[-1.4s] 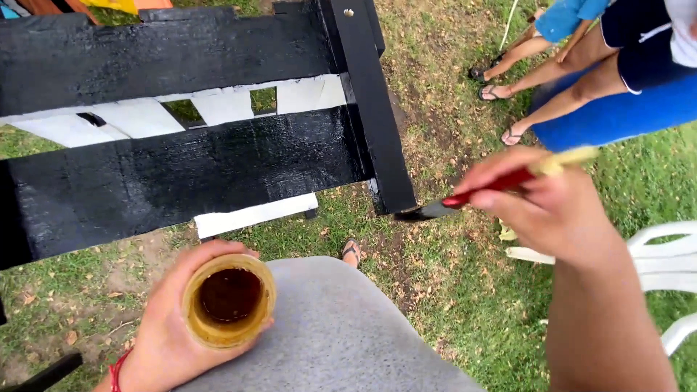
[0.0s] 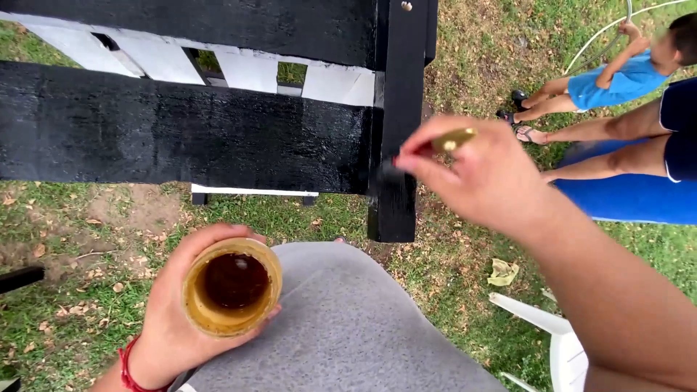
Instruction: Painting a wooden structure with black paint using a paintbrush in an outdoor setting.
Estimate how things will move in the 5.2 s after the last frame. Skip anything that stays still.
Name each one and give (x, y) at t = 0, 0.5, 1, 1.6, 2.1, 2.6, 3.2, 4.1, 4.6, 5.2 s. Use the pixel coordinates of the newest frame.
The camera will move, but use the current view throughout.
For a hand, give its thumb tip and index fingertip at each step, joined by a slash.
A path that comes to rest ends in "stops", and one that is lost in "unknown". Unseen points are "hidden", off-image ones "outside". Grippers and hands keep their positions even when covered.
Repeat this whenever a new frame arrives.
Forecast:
red-handled paintbrush: (425, 152) (430, 202) (419, 124) (444, 209) (348, 144) (405, 214) (480, 241) (465, 269) (450, 232) (469, 171)
yellowish jar of dark paint: (232, 285) (226, 287) (231, 294) (212, 298) (211, 304) (180, 305) (210, 302) (211, 305) (212, 318) (212, 326)
left hand: (272, 320)/(240, 233) (269, 319)/(231, 234) (270, 330)/(232, 240) (257, 331)/(216, 244) (244, 340)/(214, 249) (226, 334)/(181, 250) (257, 337)/(220, 241) (262, 339)/(226, 245) (264, 346)/(230, 253) (264, 357)/(231, 255)
right hand: (400, 157)/(408, 161) (421, 218)/(417, 203) (398, 136)/(399, 129) (422, 226)/(414, 220) (350, 166)/(360, 159) (391, 237)/(393, 229) (447, 263)/(441, 249) (440, 283)/(440, 268) (434, 237)/(435, 226) (449, 171)/(451, 179)

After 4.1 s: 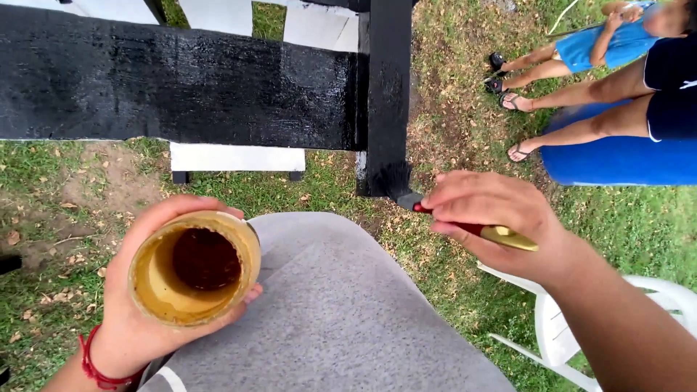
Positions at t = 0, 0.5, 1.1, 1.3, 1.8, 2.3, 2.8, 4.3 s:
red-handled paintbrush: (460, 221) (445, 180) (463, 120) (473, 108) (530, 189) (531, 188) (435, 163) (427, 38)
yellowish jar of dark paint: (196, 268) (197, 280) (199, 289) (204, 292) (205, 300) (213, 311) (219, 315) (196, 314)
left hand: (253, 301)/(208, 204) (256, 307)/(213, 211) (257, 318)/(214, 215) (251, 323)/(221, 220) (228, 330)/(227, 229) (217, 332)/(232, 244) (223, 346)/(238, 245) (222, 342)/(211, 246)
right hand: (434, 237)/(434, 221) (429, 187)/(430, 173) (442, 121)/(444, 129) (436, 120)/(440, 109) (490, 212)/(487, 190) (495, 215)/(484, 190) (414, 169)/(418, 157) (404, 56)/(409, 65)

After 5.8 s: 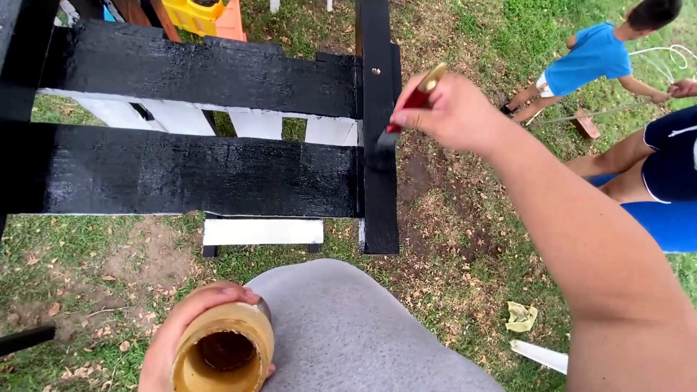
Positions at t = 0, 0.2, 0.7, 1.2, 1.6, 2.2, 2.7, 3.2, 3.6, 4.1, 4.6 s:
red-handled paintbrush: (411, 107) (407, 79) (392, 155) (401, 121) (419, 132) (450, 207) (419, 242) (455, 275) (454, 273) (442, 142) (420, 196)
yellowish jar of dark paint: (223, 351) (223, 352) (231, 345) (232, 349) (235, 350) (247, 342) (252, 343) (247, 347) (258, 343) (258, 353) (249, 354)
left hand: (281, 362)/(241, 292) (279, 363)/(238, 292) (276, 368)/(247, 283) (277, 371)/(248, 289) (279, 370)/(251, 289) (251, 381)/(260, 287) (270, 371)/(265, 287) (252, 363)/(263, 294) (259, 355)/(271, 290) (275, 382)/(274, 297) (257, 388)/(263, 298)
right hand: (396, 120)/(400, 123) (390, 91)/(391, 93) (381, 169)/(380, 165) (391, 130)/(396, 132) (403, 136)/(403, 140) (437, 208)/(431, 206) (404, 258)/(399, 242) (450, 295)/(443, 284) (439, 289)/(437, 273) (417, 158)/(420, 150) (403, 201)/(400, 206)

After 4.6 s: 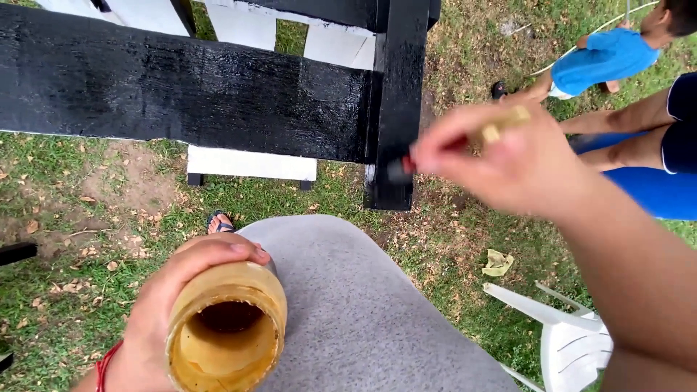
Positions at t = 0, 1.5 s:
red-handled paintbrush: (452, 144) outside
yellowish jar of dark paint: (227, 324) (418, 296)
left hand: (235, 366)/(244, 255) (447, 328)/(420, 220)
right hand: (428, 148)/(424, 154) outside

